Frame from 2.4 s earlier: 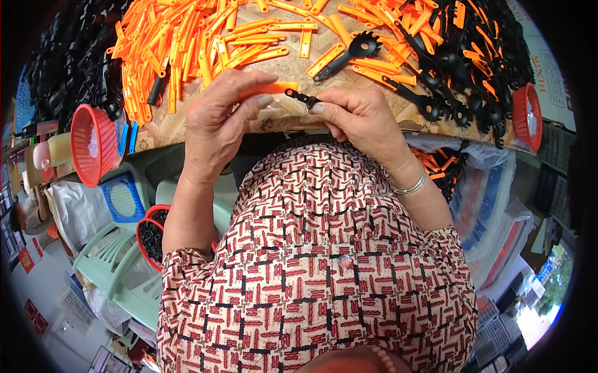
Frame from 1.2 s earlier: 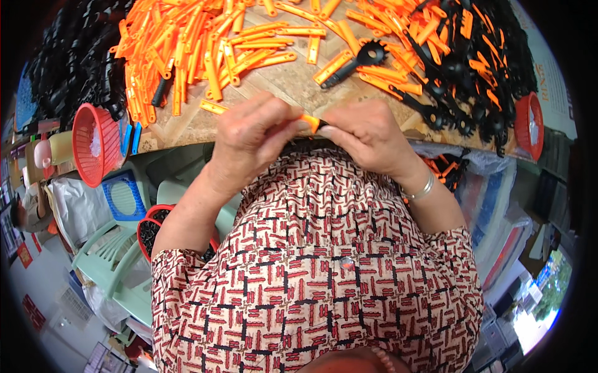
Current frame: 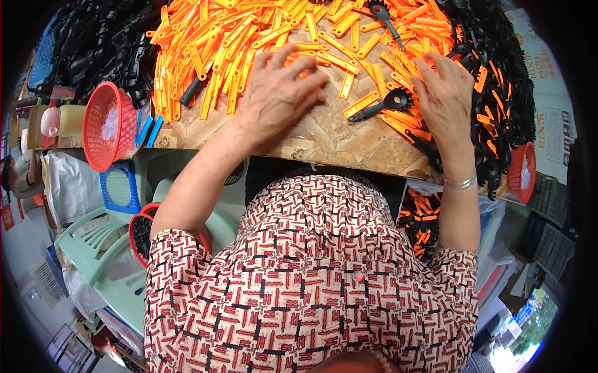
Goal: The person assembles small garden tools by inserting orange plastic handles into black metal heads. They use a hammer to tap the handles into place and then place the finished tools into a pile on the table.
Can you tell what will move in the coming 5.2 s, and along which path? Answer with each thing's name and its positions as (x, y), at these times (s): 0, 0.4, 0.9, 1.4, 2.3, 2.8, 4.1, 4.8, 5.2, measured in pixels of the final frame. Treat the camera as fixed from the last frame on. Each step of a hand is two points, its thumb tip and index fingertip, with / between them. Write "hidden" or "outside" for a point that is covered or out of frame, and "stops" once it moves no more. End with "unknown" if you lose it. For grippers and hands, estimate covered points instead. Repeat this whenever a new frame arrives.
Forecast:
black pasta-spoon head: (384, 17) (384, 17) (399, 4) (457, 61) (454, 87) (458, 88) (460, 111) (463, 57) hidden
orange plastic handle: hidden hidden hidden hidden hidden hidden (379, 73) (476, 52) hidden
left hand: (317, 89)/(322, 74) (300, 23)/(287, 13) (336, 20)/(308, 5) (320, 14)/(313, 2) (314, 16)/(312, 5) (333, 16)/(330, 11) (378, 78)/(375, 71) (315, 16)/(315, 7) (326, 30)/(319, 19)
right hand: (418, 78)/(420, 60) (382, 27)/(391, 22) (395, 16)/(399, 17) (418, 43)/(412, 37) (415, 67)/(409, 62) (418, 66)/(412, 63) (406, 74)/(400, 68) (486, 85)/(479, 74) (451, 36)/(447, 24)

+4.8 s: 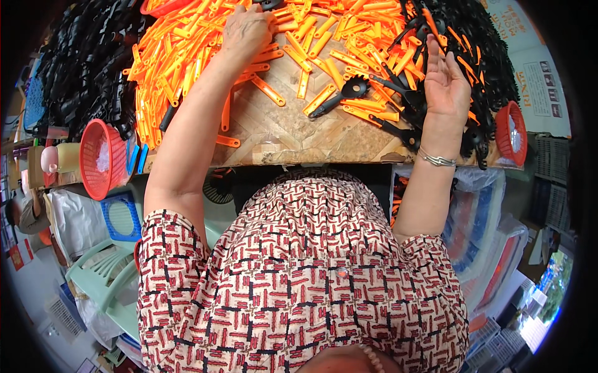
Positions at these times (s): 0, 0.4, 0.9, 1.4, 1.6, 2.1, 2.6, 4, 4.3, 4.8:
black pasta-spoon head: (272, 4) (272, 4) (268, 1) (359, 33) (367, 63) (383, 93) (375, 101) (340, 117) (337, 121) (330, 134)
orange plastic handle: hidden hidden hidden hidden hidden hidden hidden (311, 103) (307, 106) (311, 121)
left hand: (271, 27)/(270, 19) (282, 38)/(274, 29) (280, 52)/(278, 41) (247, 20)/(258, 11) (269, 22)/(274, 18) (269, 21)/(272, 17) (254, 26)/(257, 16) (313, 108)/(318, 100) (308, 111)/(313, 103) (306, 123)/(303, 118)
right hand: (448, 53)/(440, 44) (400, 13)/(394, 2) (272, 1)/outside (352, 39)/(341, 17) (378, 79)/(363, 45) (386, 100)/(381, 72) (379, 109)/(371, 87) (342, 121)/(334, 113) (338, 124)/(330, 117) (332, 144)/(330, 137)

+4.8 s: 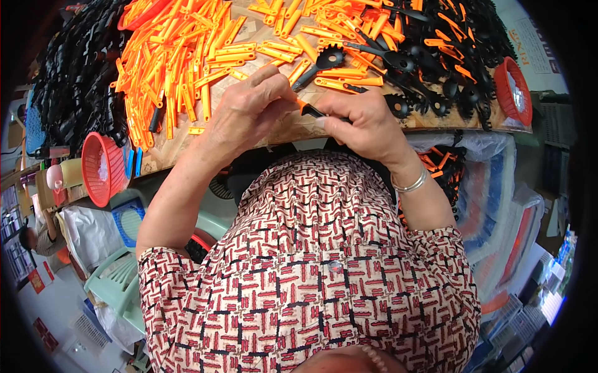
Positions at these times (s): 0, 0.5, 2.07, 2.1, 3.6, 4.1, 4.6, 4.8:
black pasta-spoon head: (318, 113) hidden (363, 77) stops
orange plastic handle: (297, 103) hidden (305, 66) stops
black pasta-spoon head: hidden hidden outside outside (334, 14) (340, 22) (397, 32) (405, 30)
orange plastic handle: hidden hidden (266, 23) (267, 26) (290, 40) (289, 43) (333, 47) (358, 56)
left hand: (290, 105)/(285, 99) (287, 31)/(283, 16) (264, 29)/(259, 22) (264, 32)/(259, 25) (288, 48)/(287, 33) (294, 42)/(288, 46) (276, 13)/(273, 7) (225, 0)/outside
right hand: (321, 123)/(318, 116) (381, 78)/(376, 63) outside outside (320, 13)/(318, 0) (324, 23)/(332, 0) (396, 29)/(404, 16) (397, 27)/(416, 7)

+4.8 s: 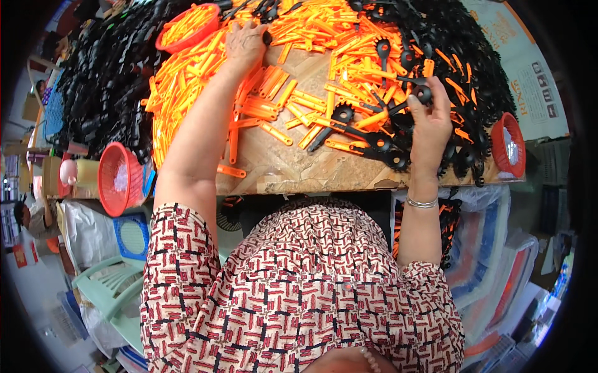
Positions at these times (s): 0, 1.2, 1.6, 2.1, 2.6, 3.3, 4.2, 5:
black pasta-spoon head: (265, 37) (364, 132) (354, 118) (351, 97) (362, 98) (351, 128) (342, 147) (338, 161)
left hand: (258, 40)/(267, 27) (304, 36)/(285, 18) (317, 94)/(336, 72) (284, 119)/(287, 90) (306, 105)/(315, 90) (268, 124)/(273, 113) (286, 119)/(286, 115) (308, 151)/(316, 142)
right hand: (408, 95)/(427, 77) (350, 129)/(357, 122) (346, 128)/(355, 117) (344, 107)/(350, 96) (355, 109)/(351, 96) (344, 134)/(336, 128) (339, 148)/(332, 146) (342, 165)/(341, 174)

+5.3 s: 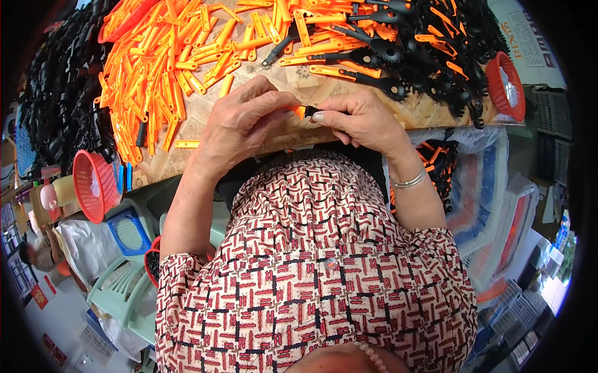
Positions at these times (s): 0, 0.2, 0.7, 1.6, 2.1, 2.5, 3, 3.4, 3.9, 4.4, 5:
black pasta-spoon head: (316, 113) (315, 116) (308, 123) hidden hidden hidden hidden hidden hidden hidden hidden
black pasta-spoon head: (284, 44) (284, 44) (284, 44) (284, 44) (284, 44) (284, 44) (284, 44) (284, 44) (278, 48) (287, 15) (297, 16)
orange plastic handle: hidden hidden hidden hidden (281, 62) (345, 68) (345, 75) (336, 72) (222, 83) (245, 88) (252, 90)
left hand: (286, 115)/(293, 101) (287, 116)/(293, 104) (285, 126)/(289, 116) (233, 36)/(232, 23) (269, 77)/(272, 73) (259, 45)/(258, 35) (244, 36)/(244, 22) (299, 89)/(315, 70) (237, 83)/(240, 88) (245, 92)/(244, 86) (259, 93)/(254, 85)
right hand: (317, 117)/(310, 118) (316, 120)/(310, 125) (314, 128)/(308, 122) (360, 26)/(362, 7) (294, 75)/(293, 65) (337, 58)/(322, 60) (348, 60)/(330, 59) (341, 56)/(324, 55) (299, 59)/(289, 52) (293, 3)/(277, 1) outside

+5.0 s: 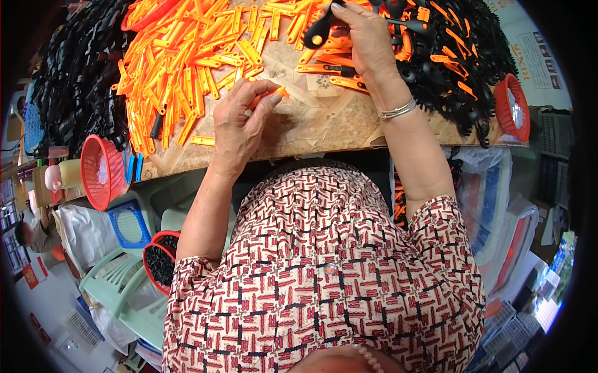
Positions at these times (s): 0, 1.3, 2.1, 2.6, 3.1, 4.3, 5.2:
black pasta-spoon head: (320, 29) (299, 110) (304, 125) (305, 127) (305, 134) hidden hidden
orange plastic handle: (270, 95) (287, 107) (284, 124) (285, 126) (295, 132) hidden hidden
black pasta-spoon head: hidden hidden hidden hidden hidden (400, 6) (350, 27)
left hand: (277, 98)/(273, 90) (275, 110)/(282, 98) (283, 128)/(283, 112) (284, 132)/(281, 118) (282, 135)/(282, 132) (265, 33)/(272, 26) (275, 65)/(288, 62)
right hand: (336, 0)/outside (300, 110)/(299, 109) (310, 125)/(309, 124) (310, 129)/(305, 125) (312, 135)/(319, 134) (412, 5)/outside (360, 37)/(341, 19)

